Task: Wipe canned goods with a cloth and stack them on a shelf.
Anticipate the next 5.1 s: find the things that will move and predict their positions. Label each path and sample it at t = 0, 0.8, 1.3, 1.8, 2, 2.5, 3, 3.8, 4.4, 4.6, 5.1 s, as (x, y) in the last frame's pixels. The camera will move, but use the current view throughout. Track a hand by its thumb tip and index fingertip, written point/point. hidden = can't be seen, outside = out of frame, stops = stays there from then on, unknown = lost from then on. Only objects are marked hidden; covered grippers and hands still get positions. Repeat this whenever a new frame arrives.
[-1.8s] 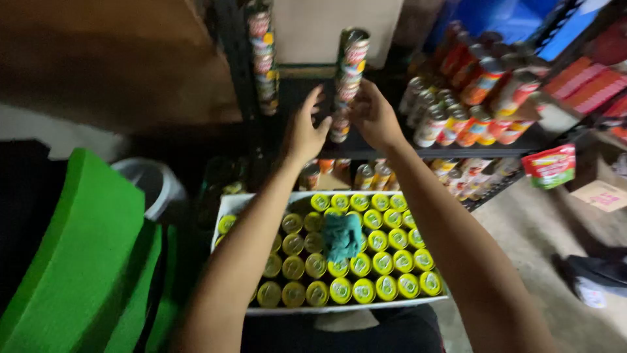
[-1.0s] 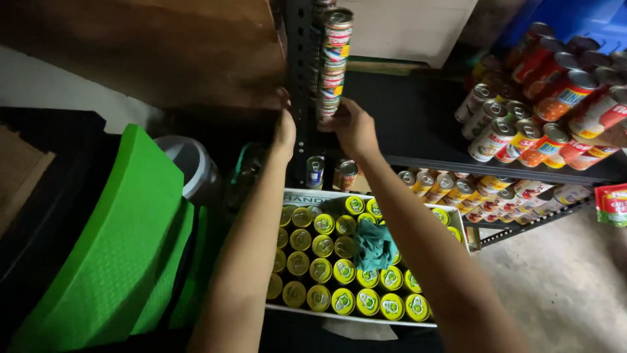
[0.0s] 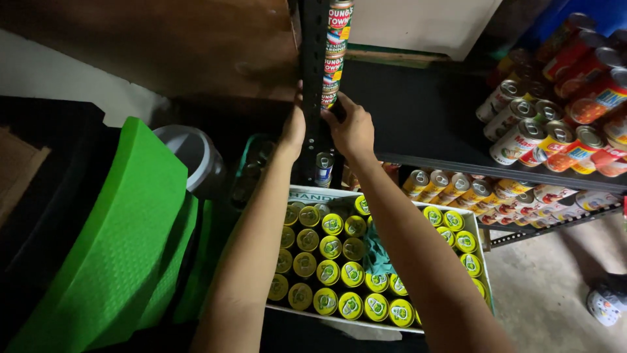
stack of Young's Town cans: (335, 54) (321, 114) stops
teal cloth: (377, 253) (377, 253) (377, 253) (377, 253) (377, 253) (377, 253) (386, 261) (407, 236) (375, 217) (371, 234) (368, 228)
green Young's Town can: hidden hidden hidden hidden hidden hidden (315, 207) (370, 236) (361, 230) (368, 224) (365, 212)
left hand: (307, 74)/(310, 87) (289, 176)/(286, 163) (299, 219)/(287, 217) (302, 214)/(294, 208) (299, 217)/(292, 211) (309, 217)/(294, 207) (322, 217)/(307, 208) (370, 209)/(372, 216) (362, 214)/(373, 222) (360, 206)/(378, 218) (352, 193)/(367, 214)
right hand: (321, 114)/(334, 96) (359, 216)/(361, 192) (382, 277)/(381, 247) (380, 272)/(382, 242) (379, 274)/(380, 244) (384, 278)/(383, 248) (386, 282)/(381, 255) (402, 250)/(418, 233) (368, 238)/(376, 208) (374, 261)/(368, 234) (370, 253)/(370, 232)

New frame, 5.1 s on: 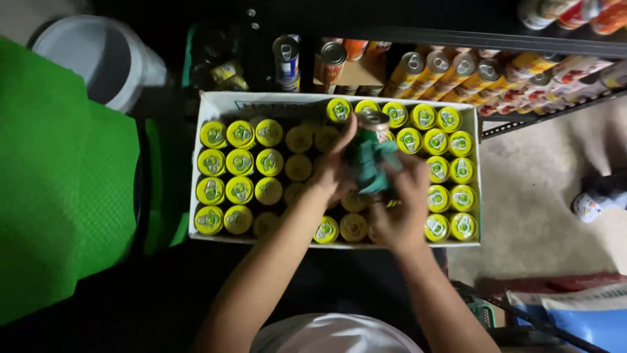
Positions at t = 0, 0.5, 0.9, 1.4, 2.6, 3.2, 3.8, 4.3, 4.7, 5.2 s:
teal cloth: (374, 166) (352, 184) (401, 139) (375, 130) (351, 198) (368, 180) (411, 189) (394, 178) (405, 176) hidden
green Young's Town can: (371, 134) (348, 151) (373, 158) (352, 135) (355, 154) (358, 168) (354, 152) (370, 148) (378, 147) (368, 160)
left hand: (355, 104)/(375, 136) (323, 134)/(363, 141) (346, 142)/(357, 171) (334, 114)/(353, 119) (337, 133)/(364, 156) (357, 135)/(368, 163) (333, 139)/(354, 145) (369, 133)/(373, 133) (367, 135)/(374, 137) (350, 140)/(377, 144)
right hand: (373, 188)/(376, 166) (342, 206)/(354, 182) (385, 152)/(408, 135) (366, 133)/(384, 122) (336, 219)/(355, 211) (357, 192)/(380, 187) (394, 203)/(414, 186) (394, 192)/(405, 178) (399, 191)/(411, 179) unknown

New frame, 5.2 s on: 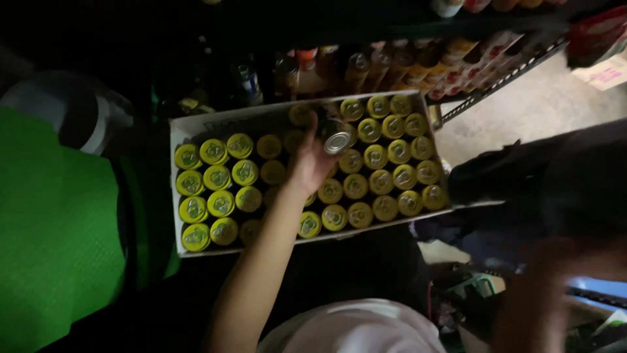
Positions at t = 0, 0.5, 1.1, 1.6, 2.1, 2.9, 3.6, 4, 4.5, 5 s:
teal cloth: hidden hidden (328, 142) (355, 127) (363, 139) (357, 130) (346, 151) (358, 141) (366, 144) (393, 140)
green Young's Town can: (334, 131) (330, 127) (330, 116) (328, 109) (333, 110) (343, 129) (352, 133) (348, 136) (350, 133) (343, 121)
left hand: (313, 115)/(340, 116) (316, 108)/(338, 115) (329, 116)/(350, 114) (325, 105)/(342, 102) (330, 112)/(345, 110) (366, 135)/(357, 119) (359, 134)/(364, 122) (368, 138)/(368, 120) (354, 127)/(356, 117) (364, 129)/(326, 98)

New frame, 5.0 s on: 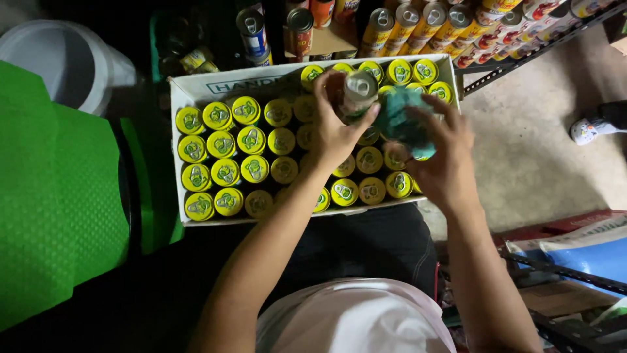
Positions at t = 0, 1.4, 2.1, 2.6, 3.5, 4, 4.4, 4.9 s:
teal cloth: (407, 120) (435, 107) stops
green Young's Town can: (358, 95) (395, 65) outside outside outside hidden hidden hidden
left hand: (381, 105)/(341, 68) (402, 73)/(381, 48) outside outside (289, 42)/(276, 67) (294, 37)/(281, 72) (309, 42)/(279, 67) (314, 42)/(284, 61)
right hand: (391, 144)/(413, 107) (409, 85)/(408, 71) outside (362, 3)/outside (355, 97)/(357, 64) (354, 99)/(354, 67) (357, 96)/(355, 64) (357, 103)/(352, 68)

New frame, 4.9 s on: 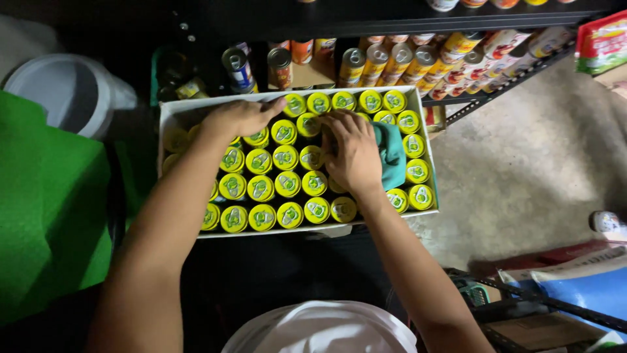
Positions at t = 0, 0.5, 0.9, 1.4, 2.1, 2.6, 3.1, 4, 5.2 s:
teal cloth: (390, 155) (390, 155) (390, 155) (360, 155) (377, 149) (327, 140) (325, 137) (319, 148) (324, 159)
green Young's Town can: hidden (262, 113) (255, 96) (316, 137) (326, 138) (324, 157) (321, 155) (315, 161) (321, 135)
left hand: (284, 97)/(264, 113) (267, 123)/(267, 110) (271, 110)/(258, 90) (294, 110)/(315, 106) (306, 124)/(332, 123) (308, 139)/(323, 144) (313, 145)/(326, 148) (304, 148)/(319, 150) (302, 125)/(327, 126)
right hand: (327, 150)/(320, 119) (326, 155)/(321, 121) (327, 143)/(323, 120) (341, 155)/(358, 129) (370, 144)/(385, 132) (325, 148)/(344, 136) (330, 155)/(339, 142) (331, 160)/(336, 150) (334, 177)/(335, 150)

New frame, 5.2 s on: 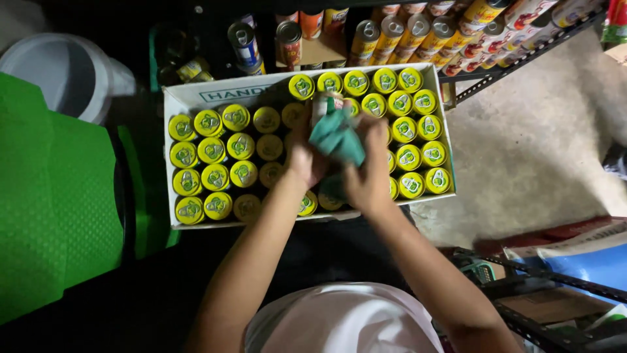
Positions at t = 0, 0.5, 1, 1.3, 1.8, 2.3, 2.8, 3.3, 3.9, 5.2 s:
teal cloth: (338, 140) (355, 140) (359, 135) (353, 142) (387, 147) (372, 146) (379, 137) (369, 138) (372, 151) (379, 158)
green Young's Town can: (329, 111) (333, 107) (328, 109) (334, 108) (335, 116) (342, 131) (347, 137) (342, 134) (343, 136) (345, 139)
left hand: (309, 101)/(335, 100) (331, 109)/(347, 111) (330, 111)/(346, 108) (335, 120)/(340, 114) (356, 123)/(350, 94) (355, 132)/(356, 104) (351, 140)/(363, 114) (350, 140)/(355, 114) (354, 137)/(357, 117) (358, 142)/(355, 118)
right hand: (348, 158)/(350, 130) (374, 153)/(362, 118) (365, 151)/(372, 131) (364, 158)/(370, 138) (380, 151)/(391, 135) (377, 150)/(365, 123) (375, 152)/(378, 125) (370, 155)/(367, 129) (374, 165)/(367, 136) (380, 165)/(371, 139)

